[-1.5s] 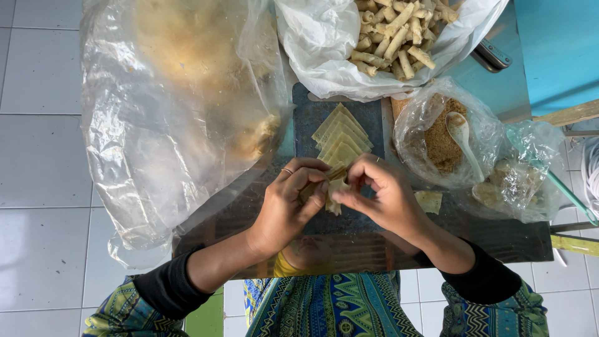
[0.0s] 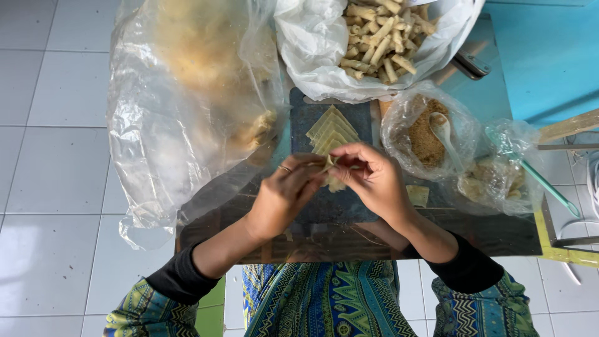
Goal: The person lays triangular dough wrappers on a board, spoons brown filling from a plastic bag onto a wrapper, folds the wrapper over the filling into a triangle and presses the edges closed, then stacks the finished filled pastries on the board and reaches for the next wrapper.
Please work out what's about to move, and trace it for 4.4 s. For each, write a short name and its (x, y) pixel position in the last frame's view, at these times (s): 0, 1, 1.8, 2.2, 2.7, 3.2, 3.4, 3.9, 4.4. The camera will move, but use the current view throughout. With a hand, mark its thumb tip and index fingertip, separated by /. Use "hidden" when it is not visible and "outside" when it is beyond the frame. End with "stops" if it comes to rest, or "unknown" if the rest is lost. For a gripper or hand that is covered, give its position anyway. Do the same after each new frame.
stack of dough wrappers: (329, 170) (325, 186) (311, 195) (311, 196) (314, 199) (316, 201) (316, 202) (316, 204) (309, 201)
ragged dough wrapper: hidden (338, 188) (335, 186) (338, 179) (341, 174) (345, 172) (347, 172) (357, 169) (384, 151)
left hand: (318, 179)/(319, 167) (321, 173)/(323, 167) (295, 176)/(301, 171) (292, 177)/(299, 174) (293, 179)/(301, 175) (295, 179)/(304, 174) (295, 180)/(304, 175) (296, 182)/(305, 177) (287, 185)/(296, 181)
right hand: (332, 174)/(331, 152) (338, 158)/(335, 150) (338, 161)/(334, 155) (348, 156)/(345, 149) (365, 151)/(363, 141) (373, 150)/(370, 139) (375, 149)/(373, 139) (387, 145)/(387, 133) (420, 125)/(419, 117)

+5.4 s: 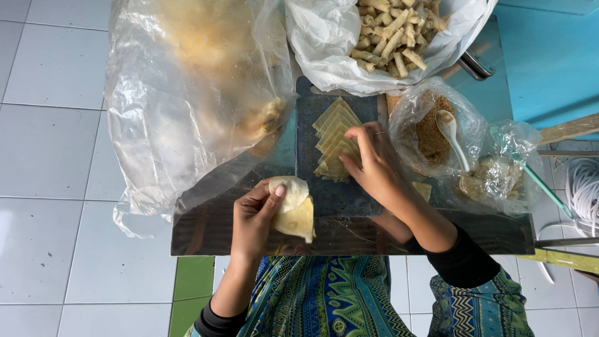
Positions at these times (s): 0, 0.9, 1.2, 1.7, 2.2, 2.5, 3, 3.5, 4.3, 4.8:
stack of dough wrappers: (293, 215) (293, 222) (296, 221) (296, 220) (279, 185) (310, 172) (324, 174) (318, 184) (291, 185) (292, 185)
triangular dough wrapper: (291, 191) (327, 163) (383, 136) (334, 174) (337, 171) (342, 168) stops
triangular dough wrapper: hidden hidden hidden hidden hidden hidden hidden (331, 172) (365, 140) (338, 180)
left hand: (281, 191)/(289, 185) (294, 194)/(287, 174) (295, 222)/(290, 187) (290, 212)/(290, 199) (257, 185)/(260, 171) (284, 179)/(294, 152) (318, 196)/(313, 159) (309, 186)/(293, 152) (272, 192)/(259, 163) (277, 194)/(259, 163)
right hand: (345, 154)/(350, 137) (334, 160)/(325, 157) (391, 137)/(388, 126) (338, 168)/(343, 156) (342, 164)/(349, 154) (345, 163)/(352, 157) (329, 192)/(332, 178) (350, 167)/(344, 165) (374, 139)/(371, 133) (341, 211)/(336, 176)

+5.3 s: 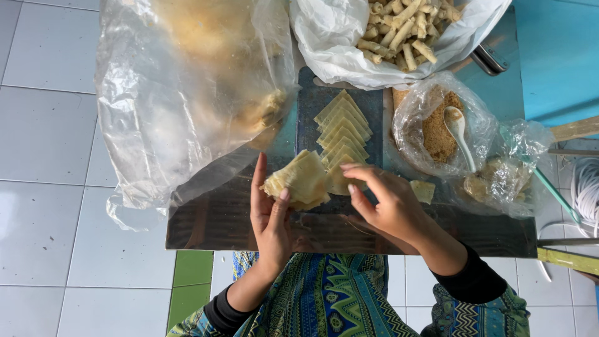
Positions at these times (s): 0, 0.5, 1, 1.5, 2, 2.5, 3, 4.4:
stack of dough wrappers: (299, 181) (309, 180) (288, 179) (287, 182) (301, 181) (313, 184) (276, 180) (270, 182)
triangular dough wrapper: hidden (349, 173) (383, 173) (343, 187) (349, 189) stops
long green plastic utensil: (543, 181) (543, 181) (543, 181) (543, 181) (543, 181) (543, 181) (529, 176) (543, 202)
left hand: (285, 192)/(261, 157) (300, 194)/(274, 159) (271, 193)/(250, 162) (288, 193)/(256, 162) (304, 206)/(274, 157) (311, 210)/(280, 156) (289, 197)/(278, 159) (402, 256)/(431, 231)
right hand: (347, 191)/(345, 170) (384, 179)/(381, 170) (392, 167)/(390, 158) (349, 178)/(355, 163) (354, 178)/(362, 169) (377, 173)/(381, 165) (544, 195)/(547, 193) (540, 216)/(554, 201)

